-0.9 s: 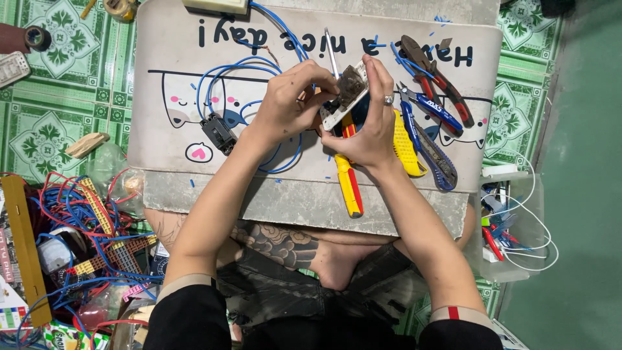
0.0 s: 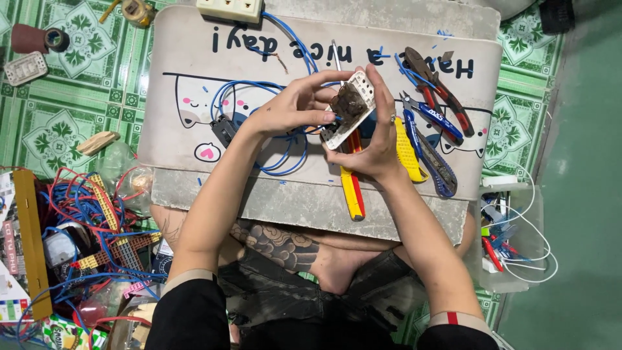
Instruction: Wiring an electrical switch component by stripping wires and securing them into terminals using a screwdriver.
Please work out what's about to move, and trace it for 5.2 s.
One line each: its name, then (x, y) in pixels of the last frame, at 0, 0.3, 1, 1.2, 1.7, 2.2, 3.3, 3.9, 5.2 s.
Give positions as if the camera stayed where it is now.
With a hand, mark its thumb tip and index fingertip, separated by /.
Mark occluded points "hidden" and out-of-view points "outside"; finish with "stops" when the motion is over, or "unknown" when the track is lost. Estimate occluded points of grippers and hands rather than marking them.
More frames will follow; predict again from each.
white electrical switch plate: (349, 108) (322, 61) (259, 25) (256, 23) (259, 22) (297, 36) (332, 70) (337, 78) (337, 89)
looped blue wire: (292, 158) (293, 149) (300, 119) (299, 118) (293, 117) (288, 126) (289, 143) stops
left hand: (335, 120)/(356, 76) (312, 71)/(322, 37) (238, 32)/(234, 3) (239, 34)/(224, 9) (244, 31)/(225, 8) (290, 50)/outside (324, 76)/(309, 18) (329, 88)/(335, 47) (322, 78)/(341, 58)
right hand: (323, 139)/(375, 87) (337, 113)/(375, 70) (376, 109)/(365, 106) (352, 107)/(342, 98) (310, 88)/(305, 96) (348, 86)/(345, 85) (351, 93)/(351, 89) (343, 96)/(346, 92) (346, 105)/(352, 92)

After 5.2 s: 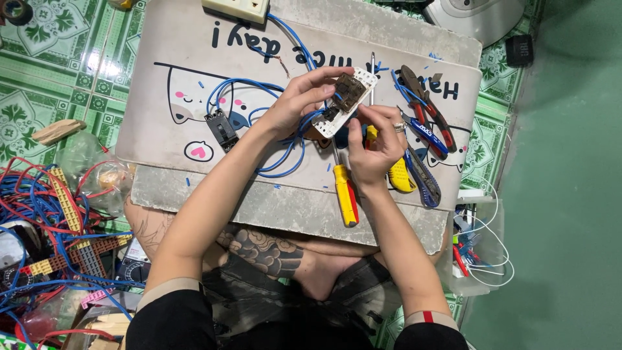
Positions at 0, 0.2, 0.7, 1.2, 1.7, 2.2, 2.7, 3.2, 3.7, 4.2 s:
white electrical switch plate: (346, 101) (340, 100) (326, 73) (327, 72) (340, 103) (344, 110) (344, 112) (345, 109) (345, 109) (350, 115)
long yellow and red screwdriver: (371, 126) (371, 126) (371, 126) (351, 129) (435, 145) (437, 154) (440, 151) (437, 141) (451, 156) (425, 120)
left hand: (335, 90)/(351, 72) (332, 85)/(355, 66) (306, 59)/(331, 47) (307, 61)/(329, 44) (325, 85)/(349, 75) (337, 99)/(358, 89) (338, 100)/(358, 91) (339, 98)/(358, 81) (342, 98)/(360, 81) (348, 110)/(363, 88)
right hand: (355, 118)/(361, 106) (361, 120)/(361, 113) (381, 124)/(366, 117) (370, 156)/(348, 145) (486, 160)/(506, 133) (475, 171)/(511, 153) (477, 167)/(522, 165) (439, 121)/(497, 125) (472, 144)/(469, 139) (425, 124)/(417, 119)

